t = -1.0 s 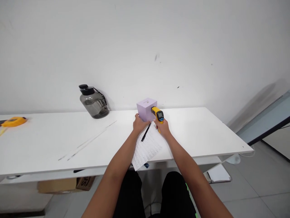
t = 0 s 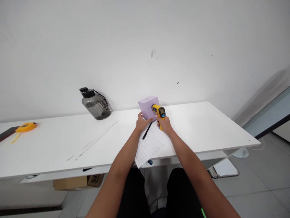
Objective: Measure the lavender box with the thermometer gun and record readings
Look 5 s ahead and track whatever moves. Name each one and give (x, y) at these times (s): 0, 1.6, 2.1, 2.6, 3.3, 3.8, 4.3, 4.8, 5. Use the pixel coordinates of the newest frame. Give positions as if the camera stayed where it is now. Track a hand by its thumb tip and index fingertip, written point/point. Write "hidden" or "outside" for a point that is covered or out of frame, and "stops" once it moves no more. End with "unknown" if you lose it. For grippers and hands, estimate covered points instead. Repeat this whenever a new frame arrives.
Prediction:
yellow thermometer gun: (160, 113) (160, 113) (159, 113) (168, 109) (167, 110) (166, 110) (163, 112) (167, 114) (169, 111)
right hand: (155, 116)/(157, 118) (155, 116)/(157, 118) (155, 117)/(157, 117) (163, 114)/(166, 112) (163, 114)/(166, 112) (162, 115)/(168, 110) (163, 119)/(166, 113) (166, 118)/(168, 114) (164, 119)/(163, 118)

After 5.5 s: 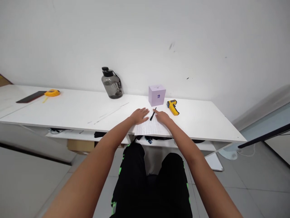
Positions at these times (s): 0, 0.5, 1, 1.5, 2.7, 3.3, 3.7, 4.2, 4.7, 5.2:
black pen: (153, 114) (156, 106) (167, 116) (168, 112) stops
left hand: (149, 117)/(150, 111) (141, 108)/(134, 105) (145, 109)/(140, 104) (143, 106)/(135, 102) (143, 107)/(136, 103) unknown
right hand: (157, 115)/(154, 110) (160, 109)/(159, 107) (163, 112)/(164, 110) (162, 108)/(161, 116) (160, 113)/(162, 118) stops

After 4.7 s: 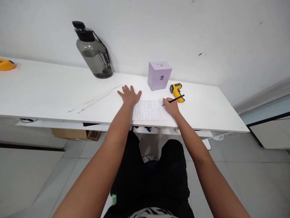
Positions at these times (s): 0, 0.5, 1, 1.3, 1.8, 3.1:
yellow thermometer gun: (177, 91) (177, 91) (177, 91) (177, 91) (176, 89) (166, 86)
black pen: (174, 100) (174, 100) (175, 100) (158, 102) stops
right hand: (164, 99)/(165, 105) (163, 100)/(166, 105) (167, 93)/(166, 101) (160, 98)/(155, 93) (172, 94)/(180, 91) (158, 92)/(161, 93)

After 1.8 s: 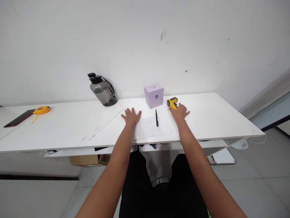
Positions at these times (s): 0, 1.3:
yellow thermometer gun: (173, 104) (159, 104)
right hand: (171, 108)/(178, 104) (155, 110)/(159, 110)

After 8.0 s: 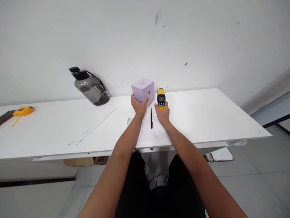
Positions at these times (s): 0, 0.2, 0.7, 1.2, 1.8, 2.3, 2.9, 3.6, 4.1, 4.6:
yellow thermometer gun: (161, 99) (165, 99) (165, 99) (163, 97) (165, 99) (164, 99) (166, 103) stops
black pen: (151, 118) (151, 118) (151, 118) (151, 118) (151, 118) (151, 118) (155, 118) (169, 128) (166, 118) (165, 116)
right hand: (156, 104)/(159, 103) (158, 103)/(161, 103) (158, 103)/(161, 103) (159, 102)/(166, 96) (164, 104)/(168, 99) (163, 103)/(164, 99) (159, 116)/(156, 114) (158, 117)/(162, 122) (155, 116)/(158, 123) (154, 117)/(158, 123)

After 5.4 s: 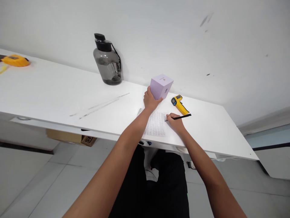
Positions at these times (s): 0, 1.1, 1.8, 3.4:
black pen: (179, 117) (179, 117) (180, 116) (162, 118)
right hand: (166, 115)/(170, 121) (167, 115)/(170, 121) (168, 115)/(170, 121) (166, 111)/(163, 108)

